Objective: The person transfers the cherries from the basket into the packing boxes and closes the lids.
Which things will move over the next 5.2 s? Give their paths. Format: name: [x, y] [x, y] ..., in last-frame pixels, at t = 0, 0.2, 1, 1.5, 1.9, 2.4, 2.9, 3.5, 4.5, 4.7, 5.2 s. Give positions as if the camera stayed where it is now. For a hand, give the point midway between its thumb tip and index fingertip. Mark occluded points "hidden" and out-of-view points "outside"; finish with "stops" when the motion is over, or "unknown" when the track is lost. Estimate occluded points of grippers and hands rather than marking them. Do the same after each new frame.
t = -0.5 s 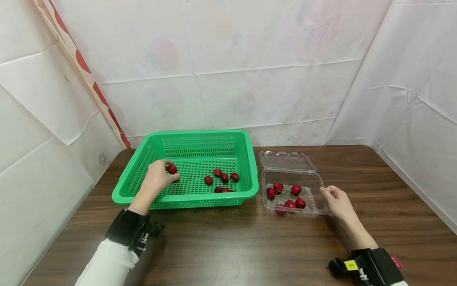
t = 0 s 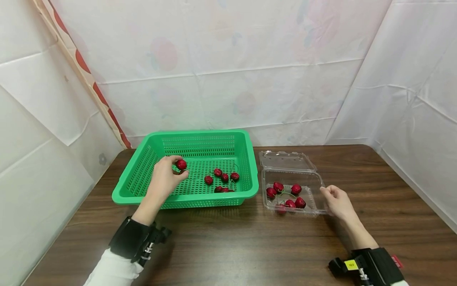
pair of red cherries: [181, 168] [184, 167] [208, 168] [231, 172] [249, 175] [274, 181] [287, 187] [296, 191] hidden hidden hidden
left hand: [178, 167] [182, 166] [207, 166] [230, 170] [248, 172] [273, 180] [286, 185] [295, 190] [291, 201] stops

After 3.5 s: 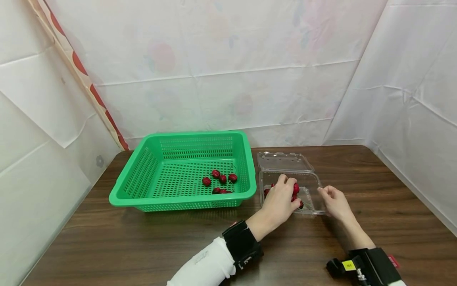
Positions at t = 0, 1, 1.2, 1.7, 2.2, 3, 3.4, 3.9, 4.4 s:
pair of red cherries: [294, 191] hidden hidden hidden hidden [283, 201] stops
left hand: [293, 191] [289, 202] [289, 203] [290, 201] [287, 193] [251, 175] [227, 171] [214, 170] [211, 175]

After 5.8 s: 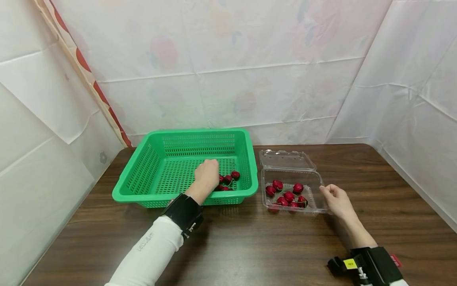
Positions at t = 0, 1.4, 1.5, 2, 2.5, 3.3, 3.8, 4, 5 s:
pair of red cherries: [220, 179] [230, 171] [233, 172] [256, 174] [286, 179] [303, 186] [307, 188] [308, 188] [307, 197]
left hand: [209, 175] [217, 173] [221, 172] [244, 176] [271, 183] [289, 190] [293, 191] [294, 192] [297, 191]

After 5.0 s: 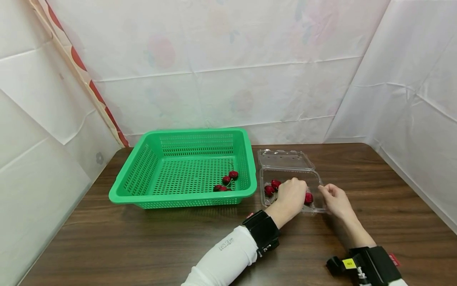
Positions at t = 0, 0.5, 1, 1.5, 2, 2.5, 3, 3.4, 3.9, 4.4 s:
left hand: [296, 191] [296, 193] [290, 178] [263, 168] [237, 167] [223, 182] [219, 189] [219, 192] [218, 191] [215, 187]

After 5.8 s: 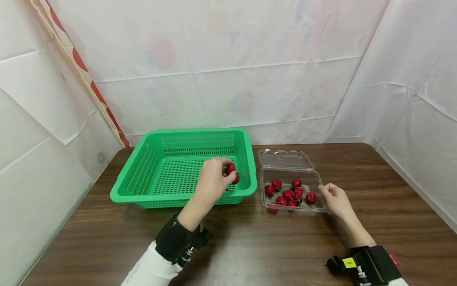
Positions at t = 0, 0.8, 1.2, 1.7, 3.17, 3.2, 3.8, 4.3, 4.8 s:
pair of red cherries: [233, 173] [256, 168] [272, 170] [280, 173] hidden hidden hidden [281, 184] [281, 184]
left hand: [229, 172] [253, 165] [268, 166] [280, 171] [281, 186] [281, 187] [282, 190] [278, 181] [262, 168]

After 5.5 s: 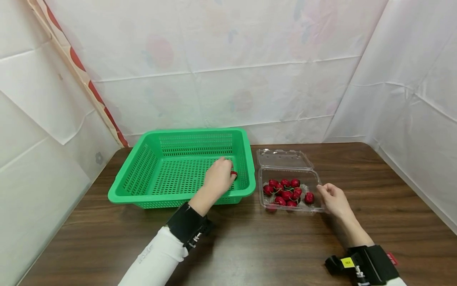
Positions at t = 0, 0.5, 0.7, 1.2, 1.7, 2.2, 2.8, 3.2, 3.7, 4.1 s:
pair of red cherries: hidden hidden hidden hidden hidden [230, 183] [234, 169] [240, 160] [262, 162] [279, 170]
left hand: [228, 176] [222, 182] [222, 183] [223, 185] [218, 178] [223, 177] [225, 164] [229, 159] [252, 165] [273, 177]

